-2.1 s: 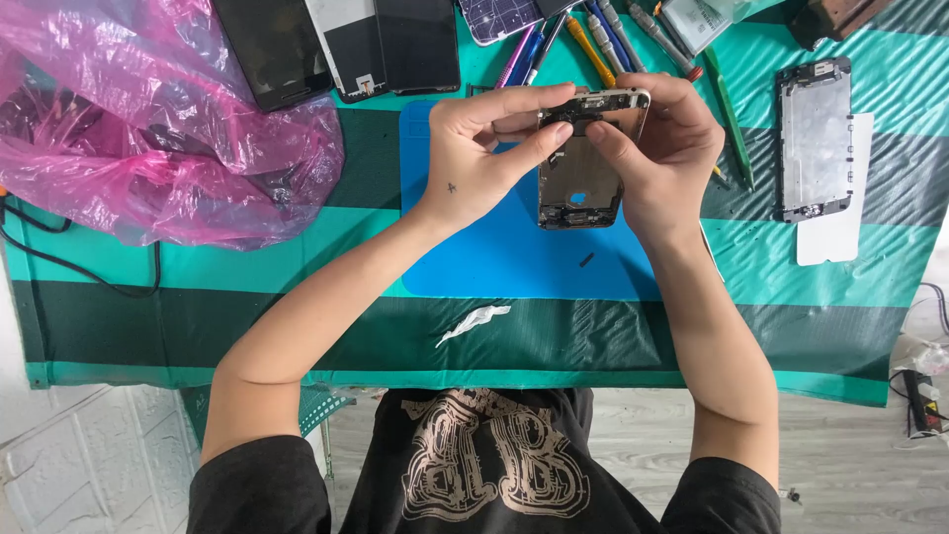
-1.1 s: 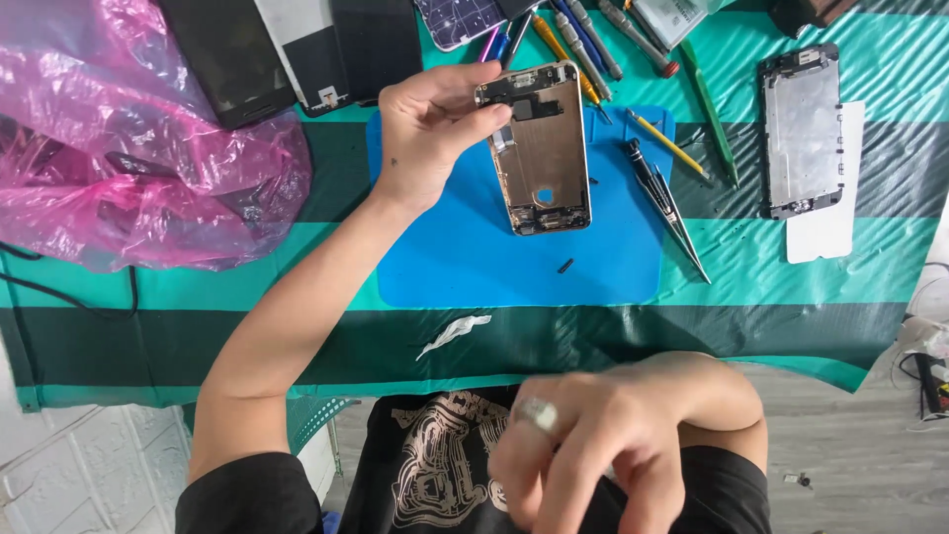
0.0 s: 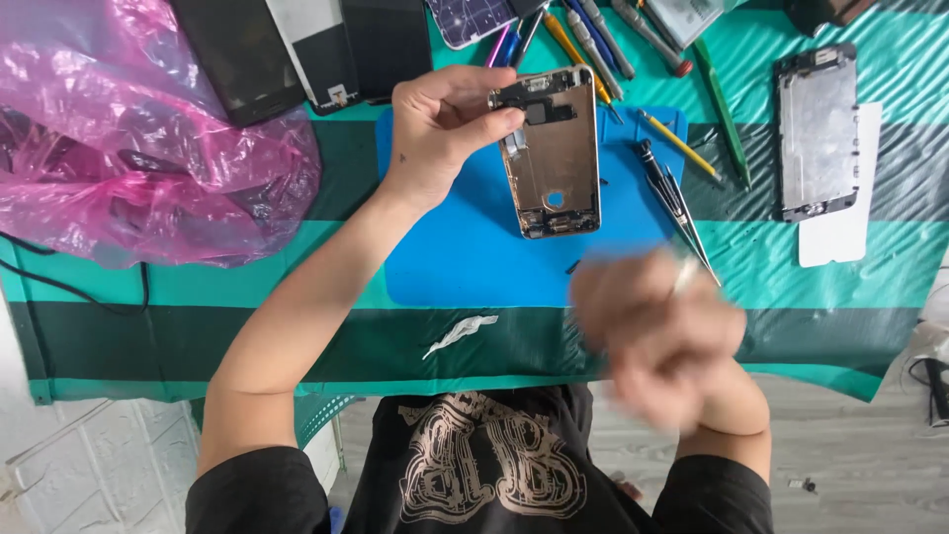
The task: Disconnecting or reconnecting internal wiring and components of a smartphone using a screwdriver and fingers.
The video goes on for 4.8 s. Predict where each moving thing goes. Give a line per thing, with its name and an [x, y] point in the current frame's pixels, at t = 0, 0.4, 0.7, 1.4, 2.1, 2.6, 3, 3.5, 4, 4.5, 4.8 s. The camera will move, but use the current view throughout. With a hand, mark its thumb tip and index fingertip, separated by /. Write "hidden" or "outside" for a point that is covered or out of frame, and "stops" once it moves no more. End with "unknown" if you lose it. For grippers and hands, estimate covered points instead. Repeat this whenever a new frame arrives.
gold phone back housing: [552, 153] [546, 165] [542, 164] [547, 169] [550, 175] [550, 173] [548, 173] [548, 178] stops
small black speaker module: [544, 111] [540, 120] [560, 134] [622, 133] [556, 137] [542, 124] [542, 124] [543, 131] stops
left hand: [520, 116]/[516, 78] [519, 127]/[516, 85] [507, 118]/[510, 79] [516, 119]/[519, 83] [518, 122]/[528, 93] [526, 134]/[531, 91] [524, 137]/[525, 96] [525, 146]/[523, 104] [523, 148]/[522, 107] stops
right hand: [610, 365]/[630, 361] [552, 121]/[561, 109] [573, 150]/[596, 148] [617, 121]/[608, 99] [545, 151]/[554, 121] [539, 126]/[550, 103] [555, 130]/[568, 112] [554, 139]/[581, 127] [558, 135]/[569, 132] [553, 137]/[568, 125] [553, 139]/[565, 124]

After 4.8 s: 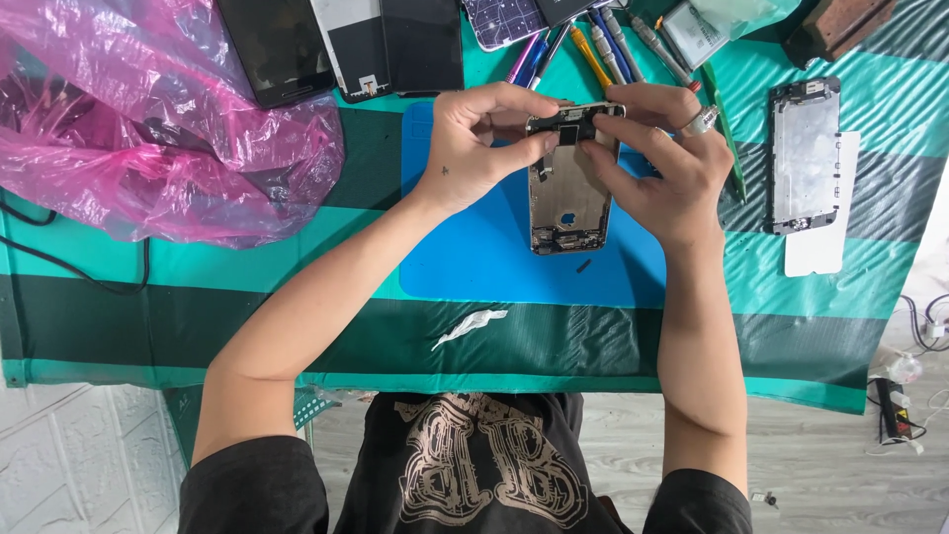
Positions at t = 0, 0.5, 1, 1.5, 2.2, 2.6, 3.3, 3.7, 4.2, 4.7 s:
small black speaker module: [571, 132] [572, 138] [574, 135] [573, 134] [574, 134] [574, 133] [577, 130] [630, 124] [627, 144] [626, 134]
left hand: [556, 139]/[554, 112] [558, 146]/[556, 119] [558, 145]/[558, 116] [557, 143]/[555, 114] [557, 142]/[555, 114] [557, 140]/[557, 114] [561, 140]/[562, 110] [549, 116]/[561, 99] [549, 111]/[565, 100] [533, 101]/[563, 98]
right hand: [584, 138]/[598, 124] [587, 141]/[600, 131] [585, 139]/[603, 125] [590, 138]/[614, 119] [590, 137]/[606, 119] [591, 137]/[610, 116] [594, 129]/[600, 115] [657, 122]/[656, 119] [661, 125]/[640, 119] [647, 137]/[666, 91]

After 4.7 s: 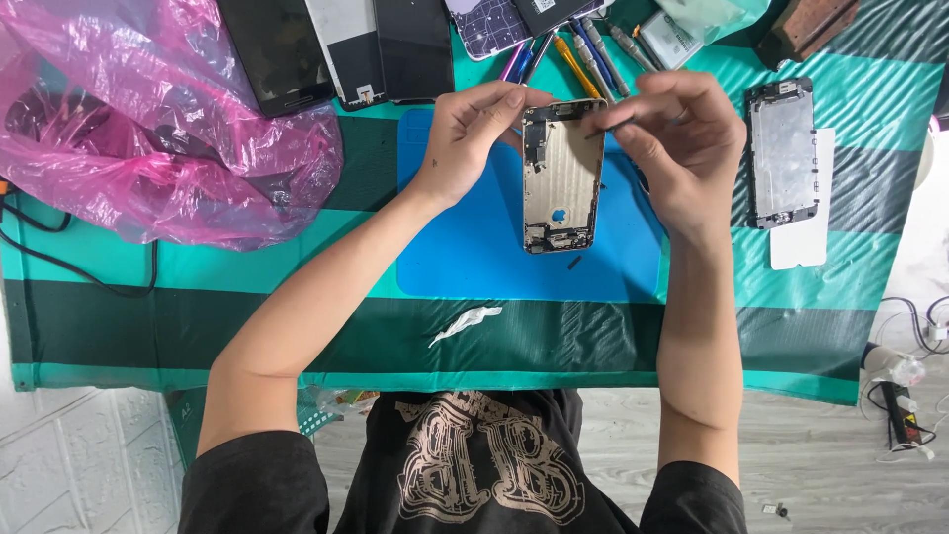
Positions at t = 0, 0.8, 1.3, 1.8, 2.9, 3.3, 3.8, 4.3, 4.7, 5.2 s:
small black speaker module: [603, 126] [556, 132] [553, 129] [553, 136] [556, 126] [556, 127] [556, 127] [555, 129] stops
left hand: [518, 101]/[546, 99] [526, 117]/[551, 99] [522, 124]/[552, 100] [525, 126]/[551, 102] [547, 140]/[557, 101] stops
right hand: [622, 128]/[638, 85] [559, 149]/[570, 139] [556, 142]/[562, 142] [572, 140]/[576, 139] [559, 139]/[566, 138] [557, 141]/[569, 139] [554, 143]/[569, 141] [561, 135]/[571, 132] [573, 129]/[580, 128] [564, 138]/[582, 138]

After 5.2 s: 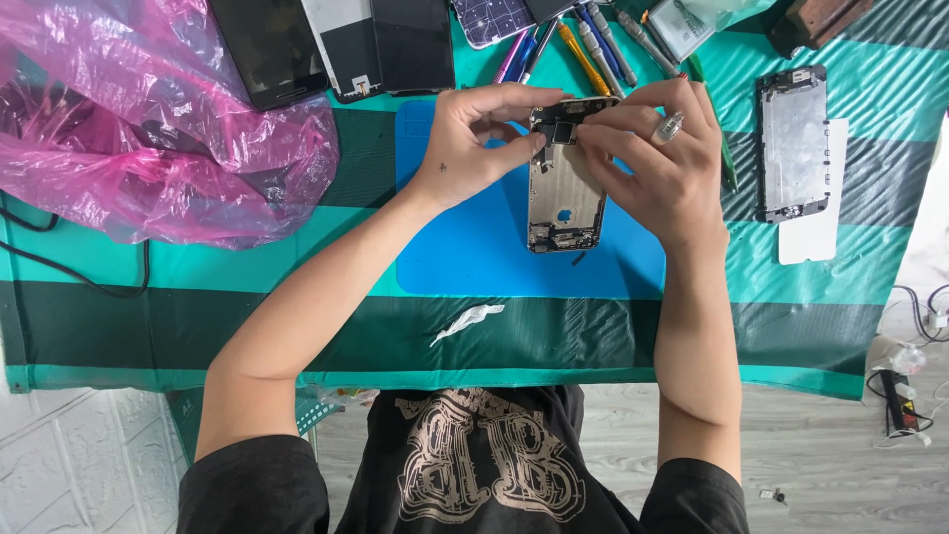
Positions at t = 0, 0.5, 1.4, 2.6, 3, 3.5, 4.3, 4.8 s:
right hand: [570, 133]/[588, 133] [594, 132]/[605, 139] [584, 136]/[601, 139] [598, 126]/[608, 135] [596, 140]/[605, 134] [606, 143]/[606, 126] [583, 146]/[594, 132] [580, 146]/[592, 130]

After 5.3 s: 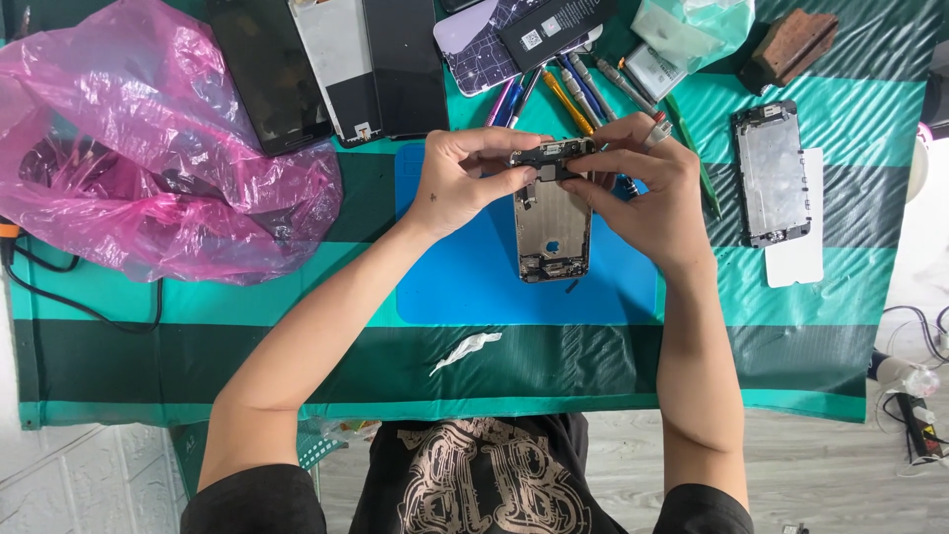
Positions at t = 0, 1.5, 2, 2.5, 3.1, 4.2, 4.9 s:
black precision screwdriver: [627, 190] [640, 194] [656, 146] [643, 138] [616, 168] [589, 174] [599, 171]
left hand: [540, 173]/[543, 137] [538, 178]/[544, 138] [537, 173]/[545, 142] [532, 176]/[547, 138] [543, 187]/[559, 146] stops
right hand: [566, 176]/[573, 165] [621, 191]/[627, 174] [680, 128]/[696, 119] [632, 140]/[647, 114] [601, 175]/[675, 157] [566, 179]/[622, 172] [583, 174]/[638, 164]

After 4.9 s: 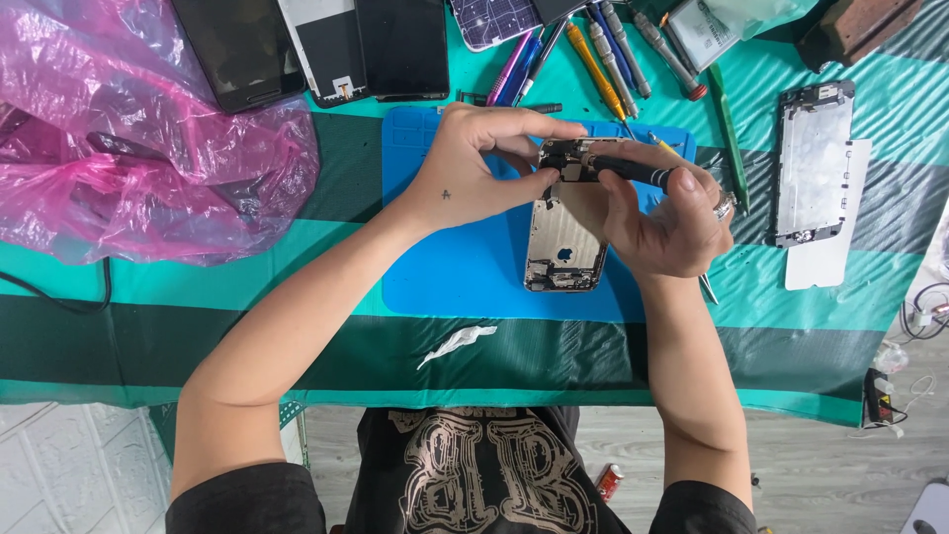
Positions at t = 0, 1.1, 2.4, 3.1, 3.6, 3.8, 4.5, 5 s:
black precision screwdriver: [630, 169] [598, 171] [597, 166] [609, 160] stops
right hand: [610, 168]/[685, 172] [578, 168]/[626, 181] [561, 178]/[631, 165] [589, 157]/[648, 148] [570, 184]/[639, 156] [625, 168]/[645, 158] [568, 187]/[639, 163] [588, 158]/[643, 156]

